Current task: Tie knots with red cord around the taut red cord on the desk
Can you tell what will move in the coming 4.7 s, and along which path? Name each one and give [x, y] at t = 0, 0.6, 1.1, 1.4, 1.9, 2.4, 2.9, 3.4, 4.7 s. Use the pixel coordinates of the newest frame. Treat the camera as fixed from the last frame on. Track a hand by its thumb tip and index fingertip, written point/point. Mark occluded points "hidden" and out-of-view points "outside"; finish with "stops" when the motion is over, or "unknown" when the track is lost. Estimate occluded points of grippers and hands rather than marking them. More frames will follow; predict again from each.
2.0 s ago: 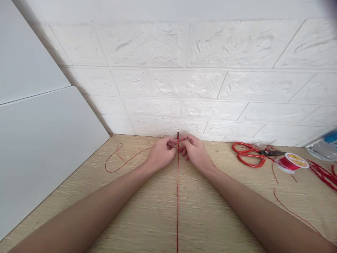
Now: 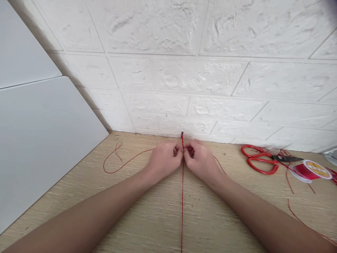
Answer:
left hand: [179, 151]/[180, 155] [178, 151]/[176, 157] [179, 150]/[176, 158] [179, 150]/[174, 159] [178, 151]/[174, 158] [179, 149]/[175, 158] [180, 148]/[175, 159] [180, 158]/[177, 165] [196, 174]/[186, 178]
right hand: [187, 150]/[185, 153] [187, 150]/[188, 155] [188, 150]/[186, 154] [185, 150]/[185, 154] [185, 151]/[184, 155] [186, 150]/[187, 156] [188, 148]/[187, 148] [185, 145]/[188, 153] [180, 152]/[188, 161]

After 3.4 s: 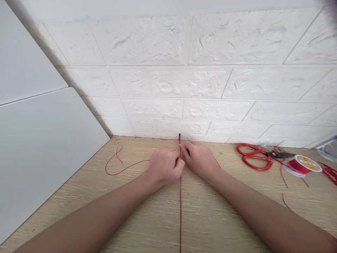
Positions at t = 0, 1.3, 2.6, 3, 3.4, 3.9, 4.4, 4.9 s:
left hand: [179, 158]/[176, 166] [193, 173]/[184, 178] [176, 153]/[180, 150] [177, 155]/[182, 152] [176, 153]/[181, 151] [175, 153]/[177, 156] [173, 152]/[176, 156] [172, 148]/[175, 158]
right hand: [183, 146]/[186, 154] [178, 153]/[187, 161] [184, 158]/[181, 157] [186, 154]/[182, 154] [184, 150]/[181, 146] [194, 133]/[189, 139] [206, 131]/[196, 135] [206, 137]/[197, 138]

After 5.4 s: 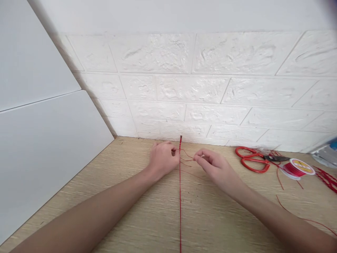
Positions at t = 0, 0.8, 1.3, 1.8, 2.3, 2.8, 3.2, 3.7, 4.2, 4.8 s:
loose red knotting cord: [187, 157] [187, 155] [186, 152] [185, 152] [184, 151] [187, 150] [184, 153] [184, 157] [184, 154] [185, 150]
right hand: [195, 157]/[197, 165] [241, 203]/[230, 201] [210, 197]/[204, 170] [205, 187]/[199, 164] [199, 171]/[193, 158] [197, 175]/[189, 159] [195, 177]/[187, 160] [197, 174]/[190, 158] [200, 169]/[195, 159] [199, 172]/[189, 166]

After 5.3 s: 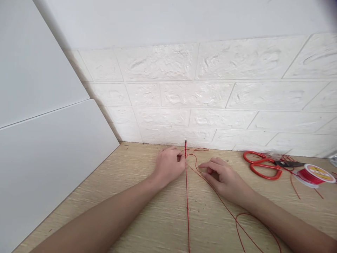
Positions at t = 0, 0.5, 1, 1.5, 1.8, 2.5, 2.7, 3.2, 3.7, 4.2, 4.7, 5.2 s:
loose red knotting cord: [192, 155] [192, 156] [192, 159] [192, 161] [192, 159] [192, 163] [192, 163] [191, 163] [190, 162] [189, 162] [189, 161] [184, 160]
left hand: [182, 156]/[183, 162] [181, 155]/[183, 160] [180, 156]/[184, 160] [181, 155]/[184, 160] [182, 155]/[184, 159] [181, 155]/[184, 159] [182, 155]/[184, 159] [183, 156]/[186, 160] [184, 157]/[186, 161] [186, 160]/[185, 163] [183, 154]/[182, 158] [177, 139]/[175, 144]
right hand: [205, 173]/[200, 172] [209, 167]/[210, 171] [208, 169]/[206, 173] [206, 173]/[201, 170] [203, 174]/[203, 179] [205, 187]/[204, 188] [205, 190]/[197, 188] [202, 189]/[191, 182] [201, 189]/[189, 176] [200, 188]/[188, 175] unknown

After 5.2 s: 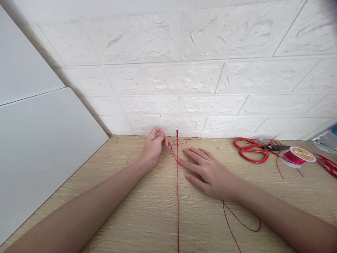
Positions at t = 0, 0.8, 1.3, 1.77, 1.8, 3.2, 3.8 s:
left hand: [166, 129]/[164, 135] [176, 152]/[162, 156] [160, 113]/[157, 123] [153, 139]/[143, 142] [153, 138]/[145, 139] [147, 148]/[146, 145] [172, 152]/[166, 155]
right hand: [189, 176]/[178, 162] [188, 177]/[179, 161] [189, 176]/[179, 162] [189, 176]/[178, 161] [189, 176]/[178, 161] [192, 167]/[184, 156] [197, 156]/[198, 159]

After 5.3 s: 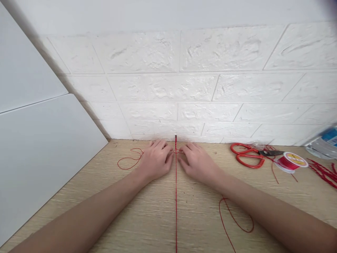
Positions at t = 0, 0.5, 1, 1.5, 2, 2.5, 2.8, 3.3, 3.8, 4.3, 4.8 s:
left hand: [172, 154]/[172, 154] [172, 152]/[171, 153] [172, 152]/[168, 157] [170, 153]/[167, 159] [169, 153]/[166, 160] [176, 157]/[166, 166] stops
right hand: [182, 158]/[181, 155] [182, 154]/[183, 156] [183, 152]/[186, 157] [184, 152]/[186, 156] [184, 153]/[185, 157] [183, 152]/[186, 154] [184, 149]/[189, 157] [185, 148]/[189, 154] [190, 145]/[193, 153] [191, 144]/[190, 149] [191, 142]/[190, 147]

